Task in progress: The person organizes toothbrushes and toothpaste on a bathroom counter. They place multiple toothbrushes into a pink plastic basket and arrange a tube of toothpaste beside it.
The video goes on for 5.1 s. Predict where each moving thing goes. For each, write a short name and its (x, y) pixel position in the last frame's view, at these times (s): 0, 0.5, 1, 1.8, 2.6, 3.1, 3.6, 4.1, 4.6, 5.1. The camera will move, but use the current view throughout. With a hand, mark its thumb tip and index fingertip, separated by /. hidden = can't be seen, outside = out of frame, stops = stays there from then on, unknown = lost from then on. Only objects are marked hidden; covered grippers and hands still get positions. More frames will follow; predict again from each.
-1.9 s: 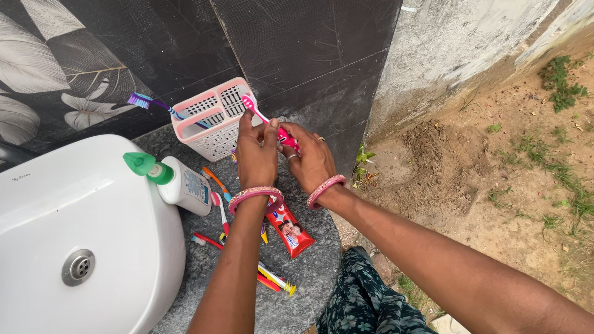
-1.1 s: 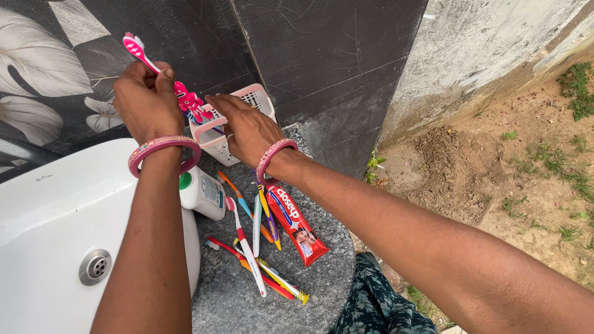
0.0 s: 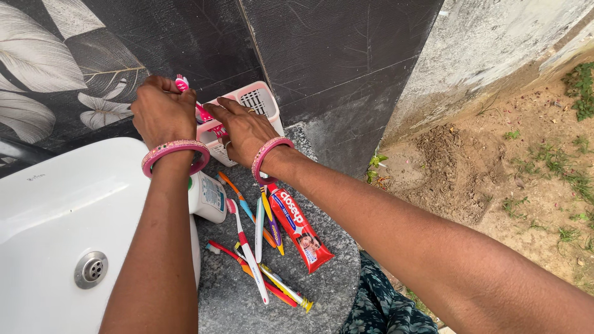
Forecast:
pink and white cartoon toothbrush: (200, 109) (205, 122) (201, 121) (201, 127) (201, 123) (202, 122) (196, 107) (204, 128) (196, 127) (196, 127)
left hand: (191, 96)/(179, 90) (183, 104)/(181, 93) (175, 116)/(176, 107) (175, 119)/(173, 119) (173, 107)/(182, 106) (174, 113)/(177, 103) (173, 104)/(170, 90) (187, 118)/(186, 113) (233, 142)/(231, 135) (262, 179)/(249, 174)
right hand: (229, 142)/(210, 106) (229, 148)/(213, 117) (232, 149)/(212, 117) (246, 144)/(228, 122) (248, 152)/(232, 124) (247, 157)/(231, 123) (246, 158)/(229, 127) (247, 160)/(232, 130) (249, 157)/(244, 145) (279, 183)/(268, 173)

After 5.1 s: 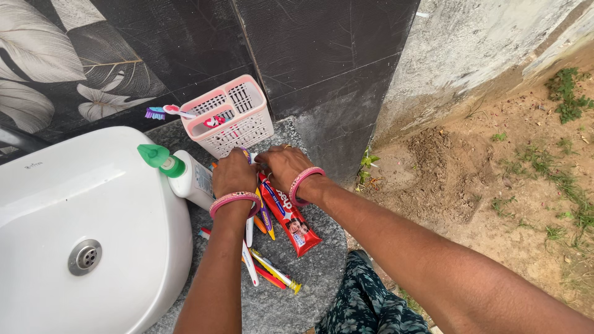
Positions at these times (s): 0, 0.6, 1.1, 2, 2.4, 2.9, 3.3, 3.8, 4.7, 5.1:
purple and yellow toothbrush: (261, 202) (256, 181) (263, 121) (313, 168) (317, 163) (318, 165) (322, 140) (327, 148) (324, 162) (321, 153)
left hand: (254, 167)/(241, 163) (256, 153)/(228, 131) (270, 118)/(263, 125) (294, 162)/(306, 133) (297, 156)/(303, 129) (303, 161)/(306, 133) (298, 163)/(297, 126) (291, 163)/(294, 135) (289, 167)/(295, 141) (290, 176)/(303, 138)
right hand: (270, 171)/(260, 162) (266, 169)/(254, 158) (275, 135)/(271, 130) (325, 191)/(316, 161) (327, 186)/(318, 158) (327, 183)/(319, 156) (330, 173)/(332, 141) (330, 179)/(336, 151) (327, 177)/(329, 162) (319, 179)/(328, 162)

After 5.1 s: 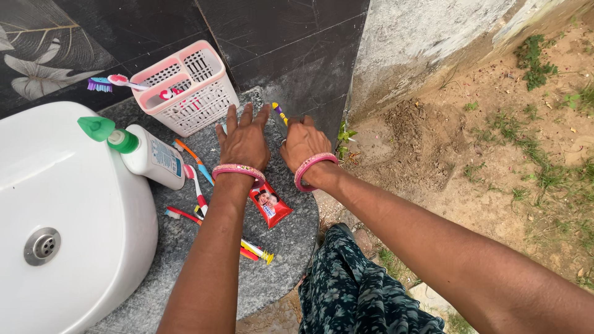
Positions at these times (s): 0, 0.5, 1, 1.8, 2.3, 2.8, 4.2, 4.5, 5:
purple and yellow toothbrush: (286, 122) (258, 95) (166, 74) (115, 74) (97, 75) (179, 78) stops
teal and white toothbrush: (206, 150) (206, 150) (206, 150) (206, 150) (206, 150) (197, 156) (267, 165) (338, 118) (305, 177)
left hand: (254, 144)/(265, 105) (242, 100)/(247, 76) (120, 30)/(103, 8) (73, 41)/(45, 12) (115, 71)/(98, 46) (194, 141)/(180, 126) (237, 162)/(236, 142) (263, 163)/(268, 133) (272, 196)/(272, 155)
right hand: (284, 147)/(293, 130) (273, 123)/(267, 93) (212, 116)/(195, 85) (162, 90)/(138, 74) (171, 103)/(152, 90) (209, 138)/(193, 132) (270, 147)/(281, 134) (332, 103)/(326, 92) (300, 174)/(294, 164)

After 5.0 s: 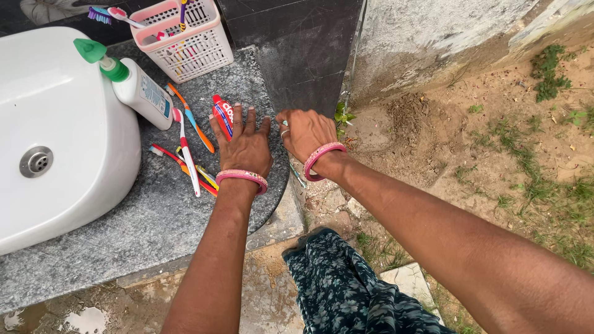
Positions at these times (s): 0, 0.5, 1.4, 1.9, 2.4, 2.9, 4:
teal and white toothbrush: (284, 122) (273, 101) (279, 95) (203, 25) outside outside (143, 16)
left hand: (258, 147)/(264, 109) (254, 129)/(253, 96) (251, 129)/(244, 92) (216, 41)/(215, 43) outside outside (130, 21)/(129, 8)
right hand: (287, 130)/(283, 120) (281, 113)/(276, 98) (284, 107)/(276, 88) (201, 47)/(207, 16) (201, 43)/(189, 12) (208, 62)/(188, 28) (202, 61)/(198, 11)

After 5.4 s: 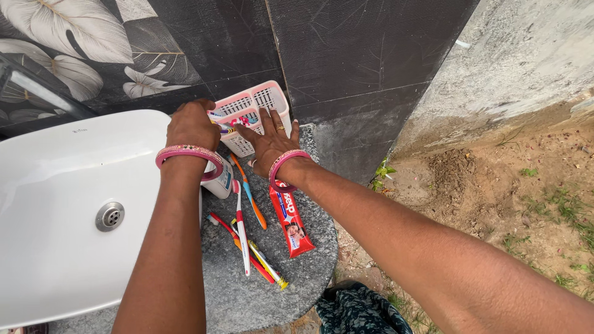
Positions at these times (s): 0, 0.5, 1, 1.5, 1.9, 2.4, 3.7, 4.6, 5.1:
teal and white toothbrush: (215, 117) (194, 136) stops
orange and blue toothbrush: (248, 190) (248, 190) (248, 190) (248, 190) (261, 198) (251, 190) (340, 173) (316, 160) (269, 152)
left hand: (210, 130)/(210, 106) (234, 138)/(245, 128) (247, 196)/(246, 194) (249, 203)/(241, 195) (266, 204)/(255, 190) (269, 210)/(252, 196) (296, 204)/(306, 172) (310, 197)/(306, 161) (272, 162)/(271, 159)
right hand: (252, 166)/(235, 126) (258, 177)/(237, 148) (274, 208)/(257, 188) (283, 211)/(262, 186) (286, 220)/(269, 194) (296, 235)/(271, 195) (341, 186)/(351, 180) (326, 170)/(326, 164) (278, 150)/(281, 146)

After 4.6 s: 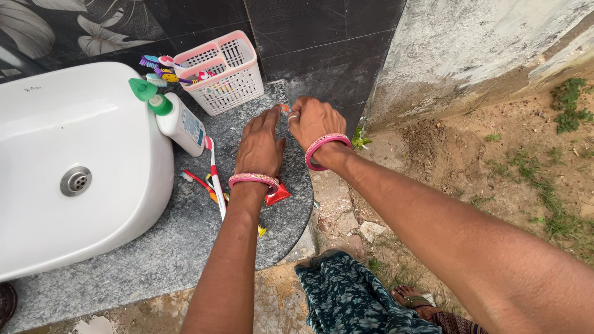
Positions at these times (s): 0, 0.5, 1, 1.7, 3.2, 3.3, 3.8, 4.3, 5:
orange and blue toothbrush: (288, 110) (237, 92) (199, 72) (191, 58) (187, 79) stops
red and white toothbrush: (215, 179) (215, 179) (215, 179) (215, 179) (215, 179) (215, 179) (208, 164) (213, 128) (310, 110)
left hand: (280, 142)/(276, 106) (240, 101)/(239, 101) (183, 57)/(187, 67) (181, 51)/(178, 54) (212, 133)/(212, 135) (212, 142)/(210, 146) (213, 161)/(206, 156) (223, 126)/(218, 124) (261, 124)/(261, 110)
right hand: (296, 115)/(296, 112) (240, 76)/(246, 80) (244, 111)/(224, 74) (236, 110)/(216, 70) (237, 134)/(222, 124) (235, 142)/(218, 127) (239, 154)/(218, 133) (240, 152)/(237, 137) (308, 122)/(309, 122)

